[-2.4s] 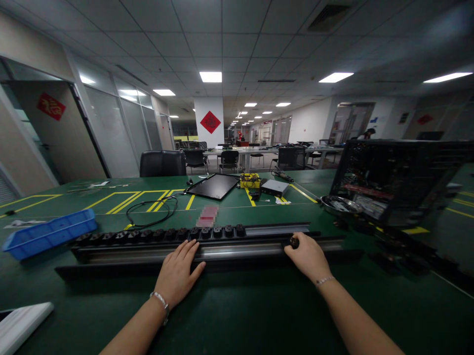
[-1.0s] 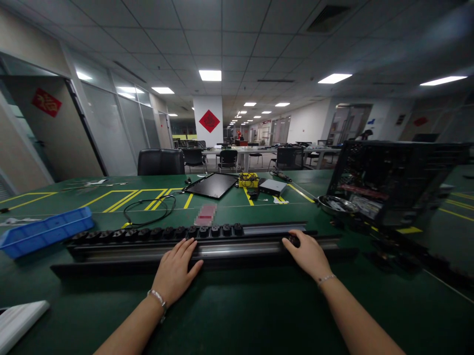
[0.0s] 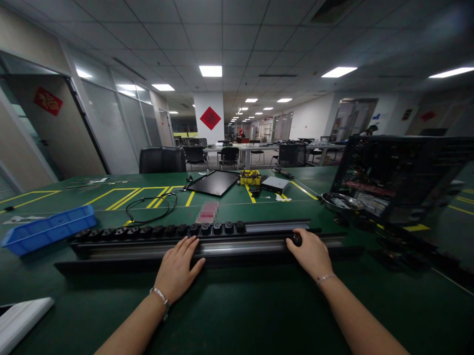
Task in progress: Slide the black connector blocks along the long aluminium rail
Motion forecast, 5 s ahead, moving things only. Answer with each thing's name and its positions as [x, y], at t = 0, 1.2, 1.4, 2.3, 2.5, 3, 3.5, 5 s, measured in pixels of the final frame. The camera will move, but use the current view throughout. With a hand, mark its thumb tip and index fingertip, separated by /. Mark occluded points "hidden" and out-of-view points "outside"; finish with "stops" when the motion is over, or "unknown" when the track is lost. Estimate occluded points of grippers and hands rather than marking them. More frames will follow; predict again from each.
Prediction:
right hand: [290, 239]/[294, 233] [293, 239]/[296, 233] [294, 238]/[296, 233] [296, 238]/[298, 235] [297, 238]/[298, 236] [296, 238]/[298, 235] [297, 238]/[298, 236] [302, 238]/[302, 232]

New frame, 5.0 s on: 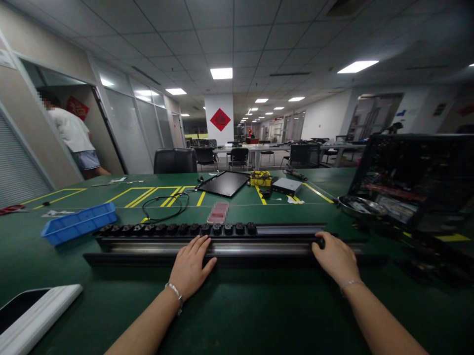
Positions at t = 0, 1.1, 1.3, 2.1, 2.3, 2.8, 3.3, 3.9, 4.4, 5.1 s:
black connector block: [319, 242] [321, 241] [321, 241] [322, 240] [323, 240] [323, 240] [325, 240] [327, 240] stops
right hand: [316, 243]/[316, 236] [319, 243]/[317, 235] [319, 243]/[318, 235] [321, 242]/[319, 234] [321, 242]/[319, 234] [322, 242]/[320, 235] [323, 242]/[322, 234] [323, 242]/[325, 233] stops

